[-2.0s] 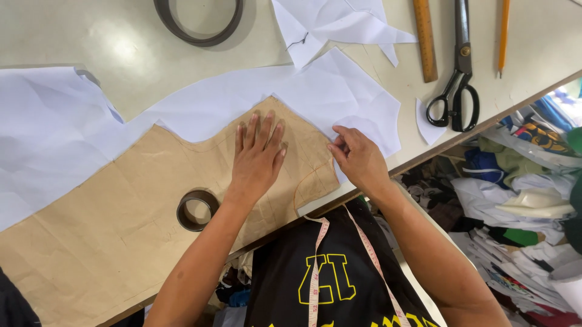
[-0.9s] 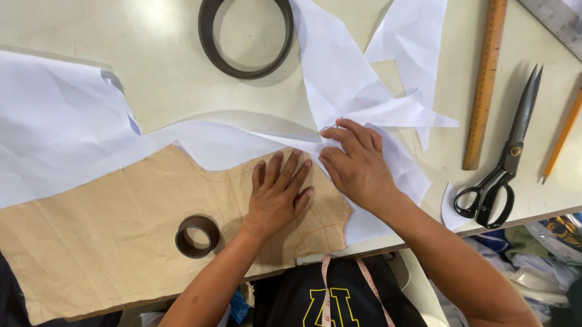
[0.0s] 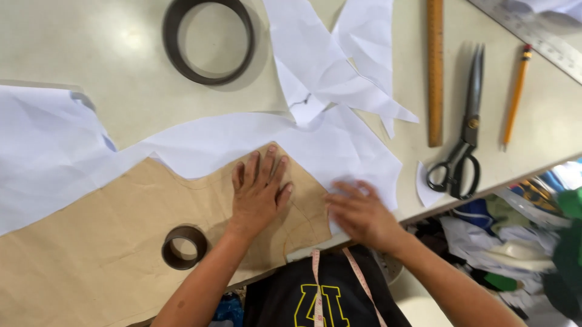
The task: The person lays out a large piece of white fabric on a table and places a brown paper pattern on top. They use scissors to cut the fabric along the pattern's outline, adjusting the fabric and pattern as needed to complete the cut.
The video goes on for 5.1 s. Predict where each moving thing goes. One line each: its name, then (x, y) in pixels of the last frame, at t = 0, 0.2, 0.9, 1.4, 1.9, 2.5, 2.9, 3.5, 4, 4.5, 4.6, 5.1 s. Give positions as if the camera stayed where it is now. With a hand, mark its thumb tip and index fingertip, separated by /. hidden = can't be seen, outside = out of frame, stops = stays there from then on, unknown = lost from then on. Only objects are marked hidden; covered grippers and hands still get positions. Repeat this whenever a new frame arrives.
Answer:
black tailor's scissors: (469, 133) (469, 133) (467, 138) (354, 316) (345, 300) (339, 290) (328, 280) (319, 264) (325, 259) (367, 247) (368, 244) (358, 230)
left hand: (291, 186)/(285, 159) (288, 187)/(284, 159) (311, 235)/(321, 212) (311, 236)/(320, 214) (312, 237)/(321, 216) (311, 237)/(321, 216) (311, 236)/(323, 215) (307, 232)/(321, 212) (306, 231)/(319, 211) (306, 230)/(317, 209) stops
right hand: (335, 211)/(329, 205) (436, 171)/(451, 157) (450, 184)/(483, 160) outside outside/(341, 306) (327, 322)/(331, 300) (313, 313)/(317, 295) (301, 290)/(308, 277) (310, 292)/(313, 276) (365, 284)/(362, 257) (365, 279)/(364, 254) (357, 265)/(355, 243)

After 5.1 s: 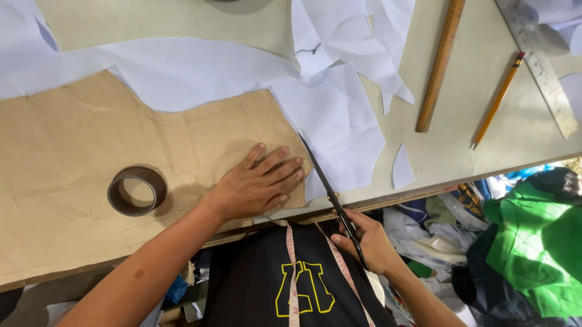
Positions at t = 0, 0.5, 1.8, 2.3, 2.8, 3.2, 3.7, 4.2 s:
black tailor's scissors: (336, 203) (333, 197) (331, 190) (328, 179) (323, 166) (318, 156) (306, 136) (309, 115)
right hand: (333, 237)/(332, 216) (333, 230)/(331, 217) (329, 224)/(329, 206) (325, 215)/(326, 196) (323, 203)/(325, 185) (318, 191)/(322, 173) (308, 171)/(311, 162) (312, 150)/(314, 139)

